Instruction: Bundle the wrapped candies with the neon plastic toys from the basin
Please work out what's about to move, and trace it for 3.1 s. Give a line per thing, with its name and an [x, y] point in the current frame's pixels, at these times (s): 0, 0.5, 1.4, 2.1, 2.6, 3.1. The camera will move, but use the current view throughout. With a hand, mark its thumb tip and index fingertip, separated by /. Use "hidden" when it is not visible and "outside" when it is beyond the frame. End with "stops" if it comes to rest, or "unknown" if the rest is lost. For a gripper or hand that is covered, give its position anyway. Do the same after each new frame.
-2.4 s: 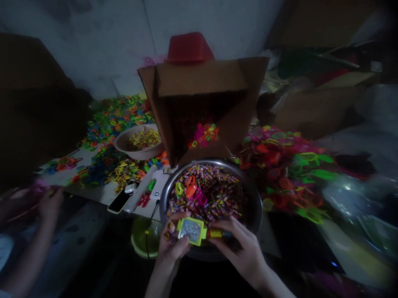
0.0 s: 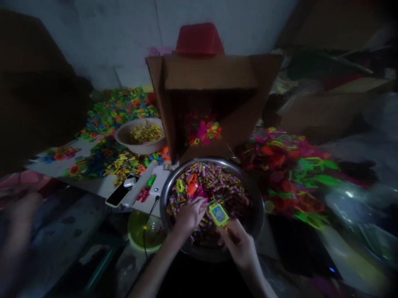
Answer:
yellow toy watch: [218, 214] [219, 209] [226, 212] [228, 212] [222, 214] [227, 223]
orange toy watch: [192, 190] [192, 190] [195, 187] [195, 195] [190, 217] [205, 222]
pink toy watch: [203, 199] [206, 204] [214, 218] [214, 217] [212, 220] hidden
right hand: [219, 228]/[220, 232] [218, 226]/[220, 222] [222, 232]/[222, 223] [222, 233]/[227, 223] [218, 236]/[218, 226] [219, 242]/[217, 235]

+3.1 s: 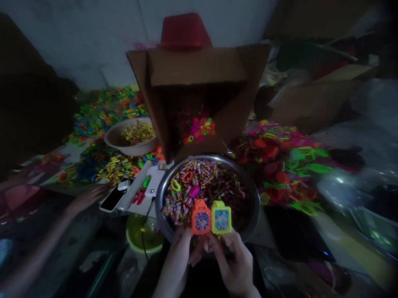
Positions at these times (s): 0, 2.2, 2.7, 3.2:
yellow toy watch: [221, 219] hidden hidden [195, 187]
orange toy watch: [201, 220] [187, 199] stops

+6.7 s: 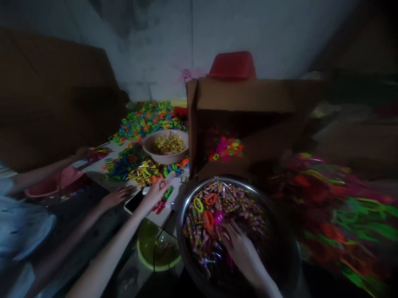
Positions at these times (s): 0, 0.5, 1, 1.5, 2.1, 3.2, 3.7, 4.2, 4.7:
orange toy watch: [209, 222] [210, 225] [212, 239] [223, 251] [240, 261] [231, 261] [231, 261] [235, 268] hidden
wrapped candy stick: hidden hidden [189, 248] [204, 260] [218, 267] [217, 265] [216, 269] [221, 268] hidden
right hand: [221, 233]/[216, 226] [216, 236]/[210, 230] [223, 258]/[221, 242] [238, 266]/[230, 245] [240, 272]/[231, 258] [234, 274]/[222, 258] [228, 277]/[221, 261] [233, 273]/[228, 274] [309, 228]/[311, 209]

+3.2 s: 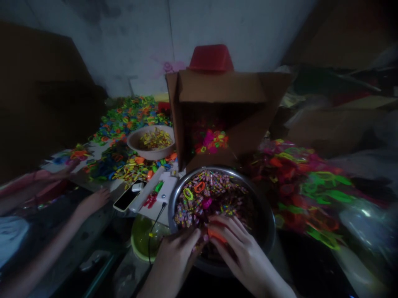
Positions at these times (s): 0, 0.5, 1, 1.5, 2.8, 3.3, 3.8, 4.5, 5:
orange toy watch: [216, 235] [217, 236] [221, 242] hidden hidden hidden hidden hidden hidden
pink toy watch: [207, 204] [207, 204] [207, 204] [207, 204] [212, 214] [232, 222] [245, 232] [242, 242] [241, 233]
wrapped candy stick: hidden hidden hidden hidden hidden hidden [222, 238] [221, 241] [221, 247]
left hand: [194, 242]/[206, 233] [193, 250]/[207, 242] [199, 248]/[211, 233] [196, 237]/[200, 235] [198, 218]/[205, 210] [212, 219]/[210, 214] [227, 240]/[227, 237] [225, 244]/[229, 244] [233, 248]/[229, 245]
right hand: [216, 240]/[205, 230] [212, 245]/[206, 234] [217, 242]/[213, 244] [278, 198]/[280, 183] [213, 218]/[206, 210] [233, 230]/[226, 214] [244, 248]/[238, 227] [241, 253]/[235, 243] [247, 247]/[239, 231]

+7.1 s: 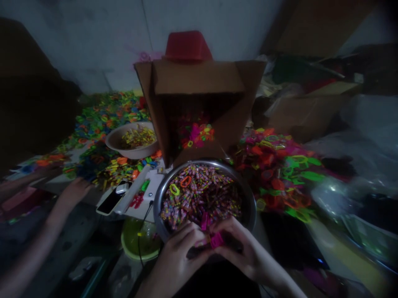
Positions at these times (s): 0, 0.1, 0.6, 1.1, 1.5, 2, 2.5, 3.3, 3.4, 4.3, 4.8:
pink toy watch: [216, 240] [216, 239] [215, 244] [211, 248] [212, 258] [246, 208] [268, 175] stops
wrapped candy stick: [204, 240] [204, 239] [205, 243] [205, 245] [206, 262] hidden hidden hidden hidden hidden hidden
left hand: [210, 246]/[207, 248] [209, 245]/[207, 248] [204, 246]/[205, 248] [202, 249]/[208, 247] [201, 262]/[209, 260] [188, 235]/[190, 233] [186, 217]/[188, 218] [182, 213]/[185, 215] stops
right hand: [215, 248]/[212, 236] [215, 247]/[213, 236] [212, 255]/[209, 235] [212, 262]/[205, 239] [214, 273]/[206, 250] unknown

